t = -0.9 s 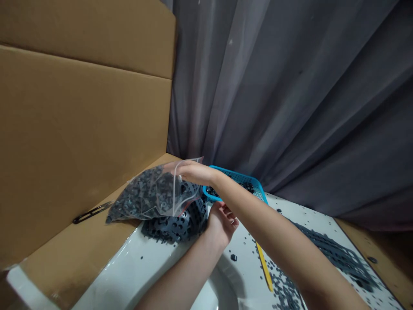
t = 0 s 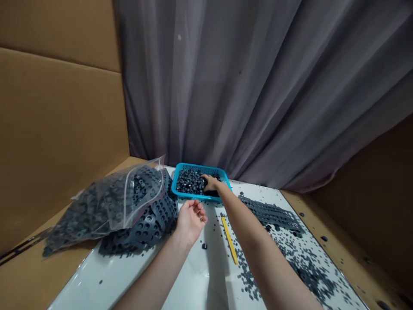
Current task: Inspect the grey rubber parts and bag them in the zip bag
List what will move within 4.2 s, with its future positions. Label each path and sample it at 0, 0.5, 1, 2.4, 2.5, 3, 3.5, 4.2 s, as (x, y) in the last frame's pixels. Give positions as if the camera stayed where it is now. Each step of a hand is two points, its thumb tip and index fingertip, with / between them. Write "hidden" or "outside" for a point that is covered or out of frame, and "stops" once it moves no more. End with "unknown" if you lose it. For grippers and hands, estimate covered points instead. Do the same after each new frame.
handful of grey rubber parts: hidden (213, 173) (214, 174) (194, 215) (193, 214) (196, 213) (203, 218) (209, 215)
right hand: (202, 182)/(203, 178) (208, 174)/(208, 172) (209, 175)/(209, 173) (196, 222)/(191, 215) (197, 221)/(192, 213) (203, 216)/(197, 213) (215, 215)/(206, 215) (228, 209)/(225, 202)

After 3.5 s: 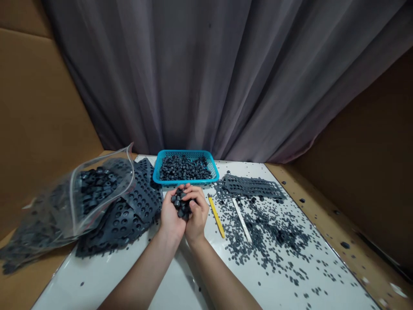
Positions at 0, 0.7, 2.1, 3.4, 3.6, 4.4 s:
handful of grey rubber parts: (182, 204) (188, 201) (183, 201) (192, 200) (191, 201) (181, 202)
left hand: (178, 190)/(179, 187) (177, 189)/(178, 186) (164, 187)/(173, 173) (195, 191)/(195, 196) (190, 189)/(193, 192) (157, 189)/(168, 173)
right hand: (193, 200)/(184, 202) (208, 191)/(204, 185) (213, 192)/(202, 178) (202, 187)/(200, 177) (203, 187)/(200, 177) (214, 189)/(199, 174)

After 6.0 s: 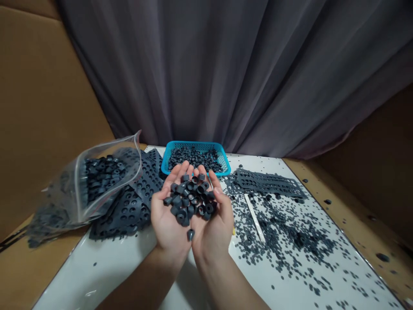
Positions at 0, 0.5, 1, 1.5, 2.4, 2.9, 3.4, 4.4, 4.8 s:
left hand: (167, 184)/(176, 167) (179, 182)/(187, 168) (168, 182)/(180, 166) (162, 184)/(176, 162) (159, 186)/(174, 162) (159, 186)/(173, 162) (162, 185)/(175, 165) (172, 183)/(179, 174) (172, 183)/(175, 186)
right hand: (215, 187)/(212, 173) (198, 188)/(199, 173) (204, 184)/(207, 173) (225, 188)/(213, 173) (228, 188)/(212, 171) (229, 189)/(214, 171) (224, 189)/(209, 173) (207, 187)/(205, 177) (210, 188)/(207, 188)

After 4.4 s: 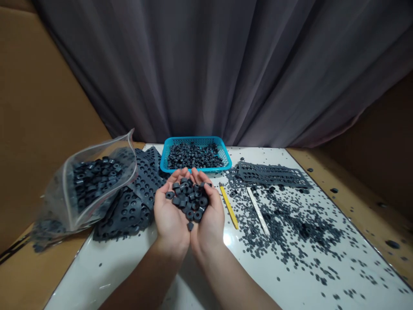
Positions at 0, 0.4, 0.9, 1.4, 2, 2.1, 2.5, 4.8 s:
handful of grey rubber parts: (190, 199) (189, 201) (190, 196) (192, 201) (198, 199) (198, 199) (198, 194) hidden
left hand: (169, 182)/(176, 173) (170, 182)/(173, 185) (176, 182)/(177, 180) (180, 185)/(181, 184) (178, 188)/(180, 184) (178, 188)/(180, 184) (182, 185)/(180, 182) unknown
right hand: (206, 184)/(204, 175) (209, 186)/(206, 186) (209, 185)/(207, 182) (206, 194)/(207, 191) (216, 189)/(214, 190) (217, 188)/(215, 189) (215, 180)/(213, 182) (81, 134)/(76, 150)

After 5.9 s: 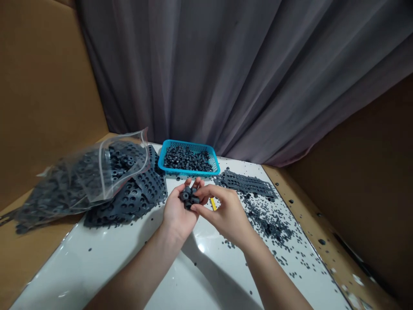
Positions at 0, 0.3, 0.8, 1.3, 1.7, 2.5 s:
right hand: (194, 207)/(195, 200) (196, 205)/(200, 202) (196, 205)/(194, 202) (196, 210)/(204, 210) (199, 210)/(201, 211) (212, 198)/(209, 196)

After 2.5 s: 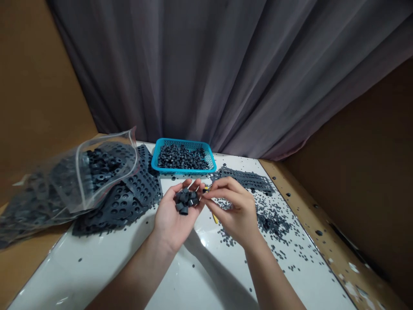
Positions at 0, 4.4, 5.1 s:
clear zip bag of grey rubber parts: (66, 187) (52, 184) outside
right hand: (206, 200)/(202, 199) (105, 143)/(96, 142) outside

